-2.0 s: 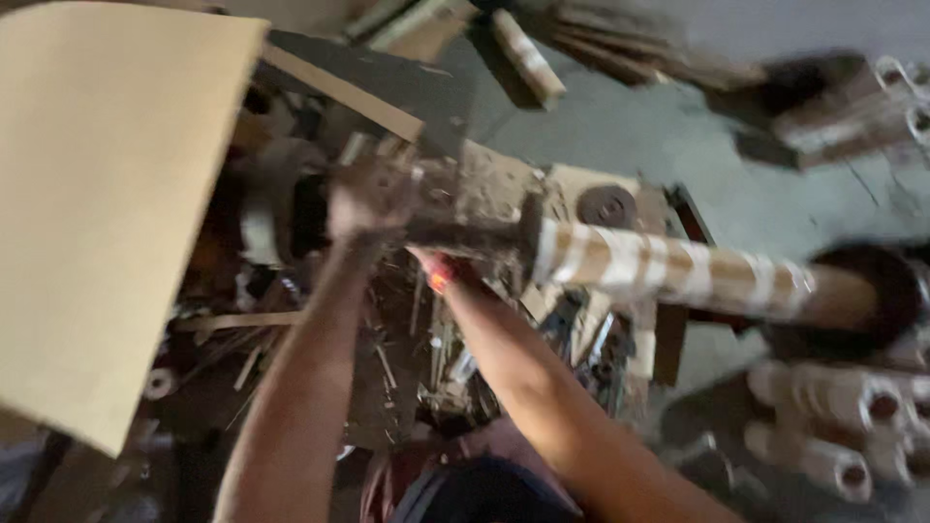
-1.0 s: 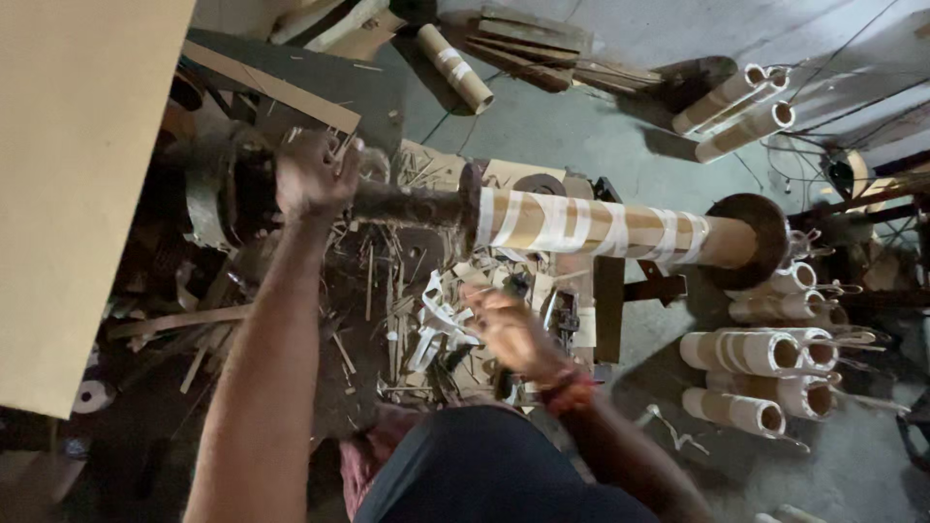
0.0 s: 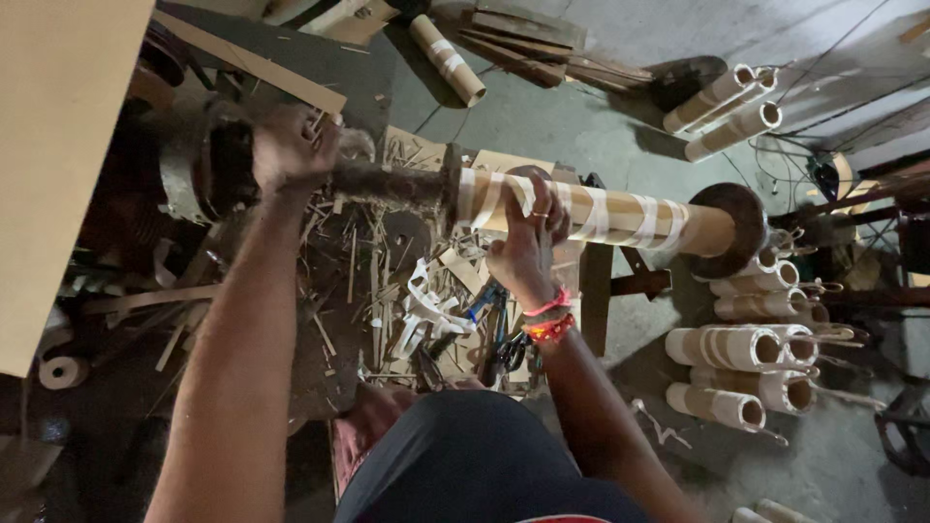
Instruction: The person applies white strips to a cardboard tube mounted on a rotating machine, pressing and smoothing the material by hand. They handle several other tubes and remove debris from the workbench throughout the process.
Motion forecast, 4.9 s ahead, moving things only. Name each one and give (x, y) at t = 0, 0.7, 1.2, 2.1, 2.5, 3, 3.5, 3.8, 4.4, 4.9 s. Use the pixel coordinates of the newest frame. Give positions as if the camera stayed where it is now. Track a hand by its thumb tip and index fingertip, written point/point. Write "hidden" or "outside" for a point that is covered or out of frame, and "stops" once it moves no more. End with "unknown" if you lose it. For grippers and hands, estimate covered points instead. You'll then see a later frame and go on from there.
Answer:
cardboard tube with white strips on a metal spindle: (596, 215) (594, 214) (592, 216) (595, 218) (591, 227) (593, 228) (608, 226) (612, 227) (598, 222) (594, 208)
left hand: (335, 115)/(319, 121) (330, 122)/(309, 131) (329, 118)/(307, 128) (322, 124)/(299, 137) (317, 126)/(301, 131) (311, 126)/(300, 132) (309, 127)/(299, 135) (313, 130)/(298, 141) (311, 125)/(292, 136) (311, 115)/(295, 125)
right hand: (508, 252)/(505, 187) (460, 219)/(471, 176) (500, 225)/(483, 173) (488, 242)/(494, 180) (526, 253)/(546, 199) (483, 250)/(494, 189) (472, 245)/(464, 179) (482, 234)/(480, 166) (440, 228)/(451, 162) (475, 194)/(453, 147)

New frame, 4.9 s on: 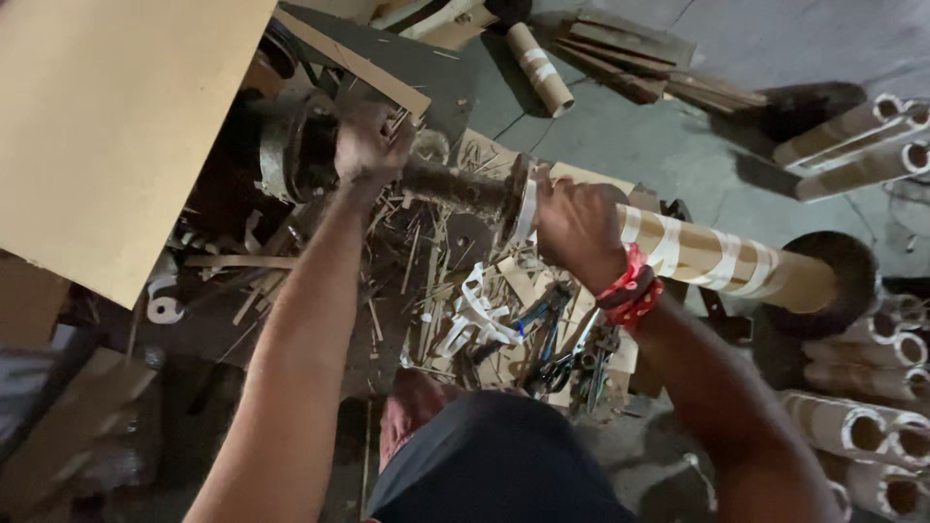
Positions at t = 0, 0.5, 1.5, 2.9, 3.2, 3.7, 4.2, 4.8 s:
left hand: (410, 118)/(394, 125) (414, 117)/(408, 105) (418, 127)/(399, 132) (419, 121)/(409, 112) (414, 119)/(406, 114) (420, 121)/(402, 127) stops
right hand: (553, 214)/(540, 164) (537, 223)/(520, 167) (543, 174)/(538, 174) (552, 211)/(520, 189) (565, 219)/(534, 170) (547, 184)/(520, 175) (544, 250)/(543, 185) (540, 244)/(551, 195)

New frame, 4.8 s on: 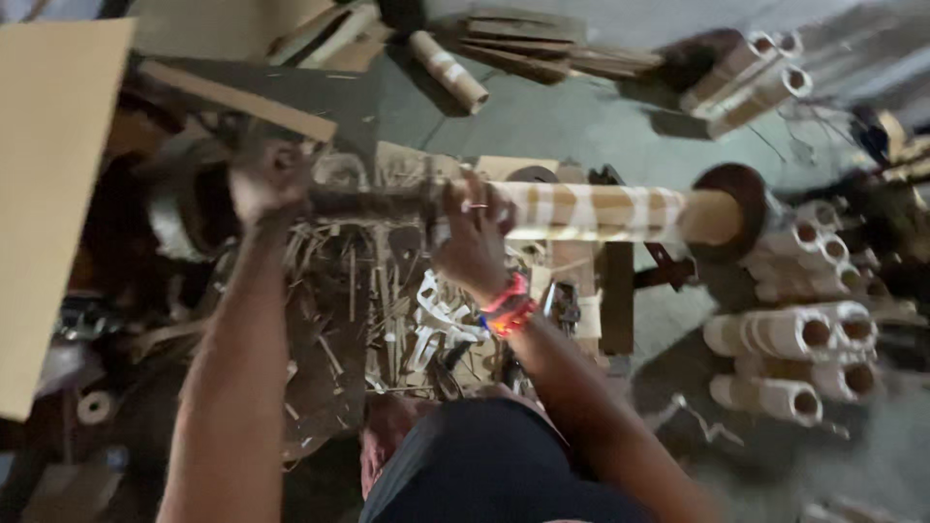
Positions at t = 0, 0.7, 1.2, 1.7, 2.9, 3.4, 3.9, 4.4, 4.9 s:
cardboard tube with white strips on a metal spindle: (593, 212) (580, 213) (576, 198) stops
left hand: (300, 147)/(289, 154) (293, 143)/(283, 146) (377, 228)/(376, 228) (422, 233)/(408, 245) (396, 359)/(382, 363) (372, 377)/(346, 371) (360, 433)/(352, 414) (327, 466)/(321, 445) (389, 430)/(388, 412)
right hand: (452, 230)/(446, 180) (587, 249)/(617, 201) (616, 322)/(644, 283) (623, 354)/(654, 325) (633, 232)/(658, 192) (517, 227)/(542, 180) (352, 276)/(352, 230) (328, 186)/(350, 179) (412, 257)/(409, 251)

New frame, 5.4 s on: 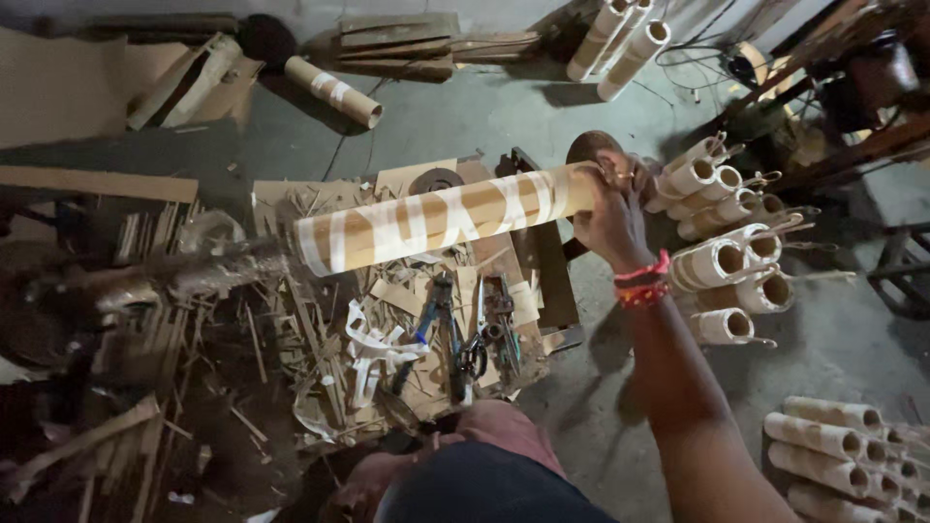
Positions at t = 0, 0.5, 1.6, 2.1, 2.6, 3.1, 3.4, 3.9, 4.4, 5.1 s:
long white strip: (373, 346) (373, 346) (373, 346) (373, 346) (373, 346) (373, 346) (373, 346) (377, 343) (379, 344) (456, 322)
left hand: (390, 454)/(377, 445) (398, 464)/(381, 460) (414, 469)/(398, 469) (390, 474)/(374, 474) (357, 480)/(348, 485) (324, 411)/(316, 410) (390, 357)/(378, 346) (405, 367)/(396, 359) (396, 353)/(369, 350) (460, 320)/(453, 287)
right hand: (589, 208)/(580, 173) (590, 196)/(579, 158) (488, 238)/(472, 186) (428, 250)/(422, 189) (407, 242)/(410, 232) (447, 312)/(436, 264) (556, 373)/(554, 326) (567, 354)/(559, 311) (604, 361)/(591, 316) (484, 327)/(464, 252)

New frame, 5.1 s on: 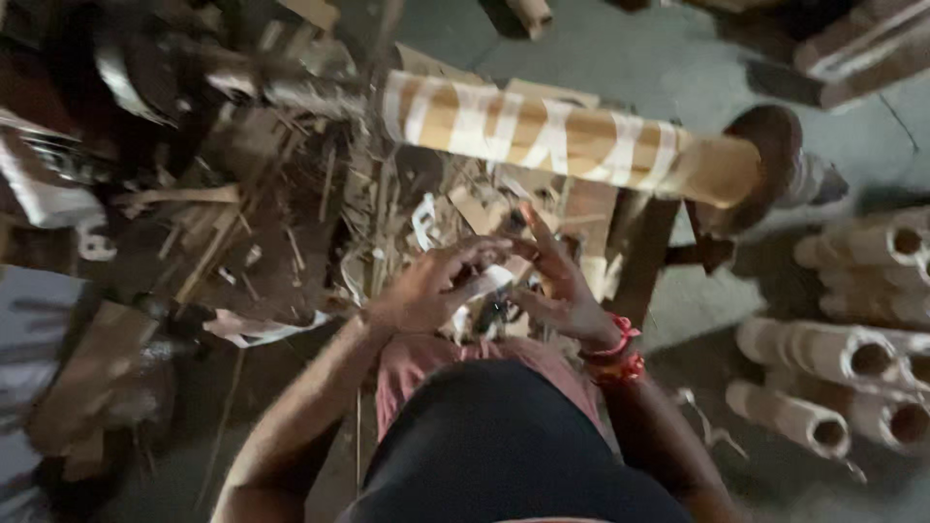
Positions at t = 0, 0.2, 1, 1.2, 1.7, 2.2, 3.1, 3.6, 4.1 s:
long white strip: (491, 278) (487, 287) (574, 198) (584, 171) (569, 125) (569, 131) (554, 130) stops
left hand: (492, 276)/(503, 241) (488, 296)/(504, 251) (470, 228)/(475, 212) (438, 192)/(440, 190) (438, 97)/(431, 89) (442, 98)/(439, 89) (439, 104)/(429, 89) (447, 102)/(432, 87) (445, 100)/(437, 88)
right hand: (511, 294)/(529, 210) (518, 283)/(519, 207) (674, 161)/(760, 67) (741, 138)/(847, 50) (739, 148)/(799, 78) (726, 157)/(759, 105) (670, 199)/(735, 140) (661, 197)/(717, 131) (652, 195)/(709, 131)

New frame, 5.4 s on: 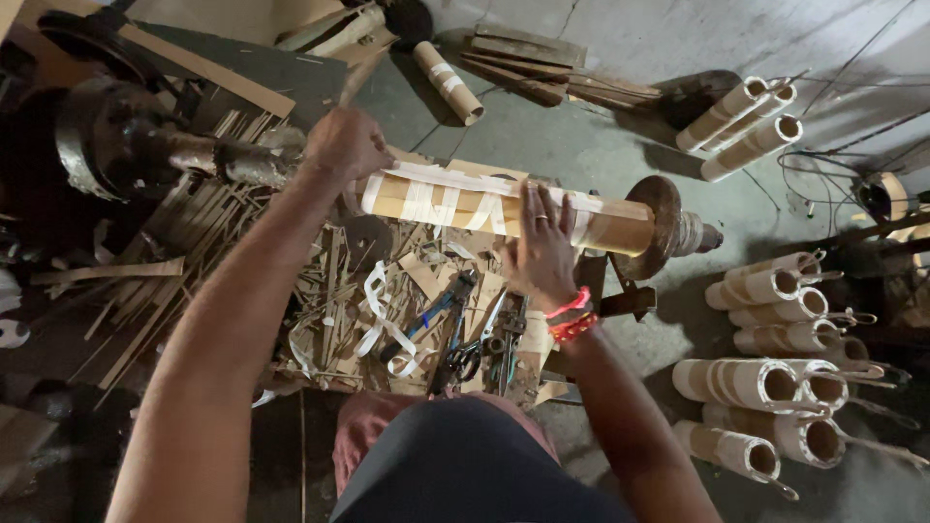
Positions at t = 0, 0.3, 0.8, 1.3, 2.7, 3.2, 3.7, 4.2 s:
long white strip: (494, 186) (480, 185) (468, 186) (461, 182) (476, 179) (462, 171) stops
left hand: (397, 168)/(380, 153) (380, 164)/(365, 148) (350, 147)/(341, 138) (337, 143)/(325, 128) (330, 136)/(328, 134) (314, 130)/(316, 127) (323, 180)/(327, 154) (343, 206)/(331, 148)
right hand: (509, 233)/(530, 181) (477, 238)/(492, 176) (422, 226)/(443, 164) (383, 221)/(395, 153) (325, 156)/(350, 95) (363, 114)/(391, 83) (369, 102)/(383, 86) (391, 109)/(386, 113)

